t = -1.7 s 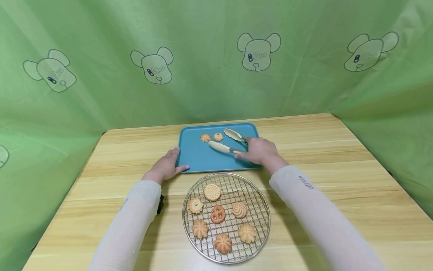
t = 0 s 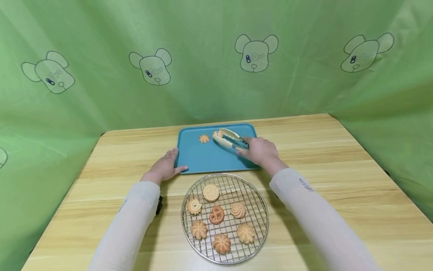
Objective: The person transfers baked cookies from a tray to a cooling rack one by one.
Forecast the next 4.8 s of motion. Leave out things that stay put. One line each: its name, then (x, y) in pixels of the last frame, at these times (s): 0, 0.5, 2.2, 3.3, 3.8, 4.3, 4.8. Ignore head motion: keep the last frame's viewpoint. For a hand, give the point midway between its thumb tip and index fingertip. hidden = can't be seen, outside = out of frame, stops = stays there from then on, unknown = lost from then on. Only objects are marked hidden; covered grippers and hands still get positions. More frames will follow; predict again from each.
metal tongs with cream tips: (237, 144) (240, 147) (248, 170) (257, 181) (257, 181) (255, 174) (248, 166)
round cookie with dark chips: (217, 135) (218, 138) (220, 170) (229, 188) stops
right hand: (251, 144) (255, 148) (268, 171) (274, 179) (274, 180) (270, 173) (263, 166)

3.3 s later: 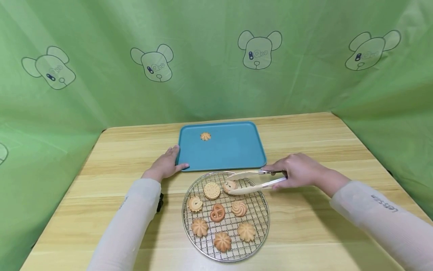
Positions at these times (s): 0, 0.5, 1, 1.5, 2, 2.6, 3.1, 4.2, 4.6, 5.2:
metal tongs with cream tips: (258, 180) (259, 180) (256, 173) (250, 165) (239, 153) (233, 148) (227, 146) (222, 143) (222, 142) (227, 141)
right hand: (276, 178) (276, 178) (272, 172) (265, 165) (254, 155) (248, 147) (241, 145) (234, 145) (235, 145) (240, 142)

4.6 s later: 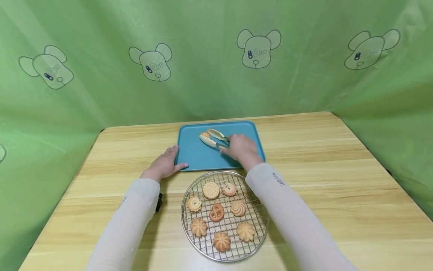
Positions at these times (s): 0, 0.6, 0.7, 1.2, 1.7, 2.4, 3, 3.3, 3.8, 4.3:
metal tongs with cream tips: (221, 142) (226, 141) (227, 141) (236, 140) (248, 146) (262, 152) (270, 165) (272, 170) (279, 178) (280, 182)
flower-shaped ridged cookie: (205, 135) (208, 133) (208, 132) (215, 133) (223, 140) (233, 148) (237, 165) (239, 172) (245, 184) (247, 191)
right hand: (234, 144) (239, 142) (240, 141) (250, 141) (264, 147) (279, 155) (286, 167) (290, 172) (295, 178) (296, 182)

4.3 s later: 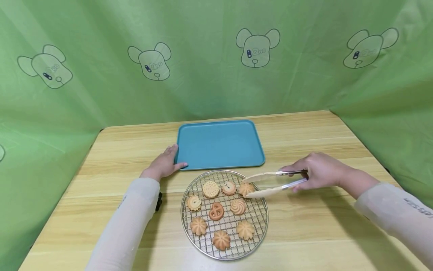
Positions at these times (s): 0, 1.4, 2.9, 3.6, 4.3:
metal tongs with cream tips: (279, 181) (273, 170) (259, 142) (271, 133) (284, 133)
right hand: (295, 180) (288, 170) (273, 143) (282, 136) (292, 136)

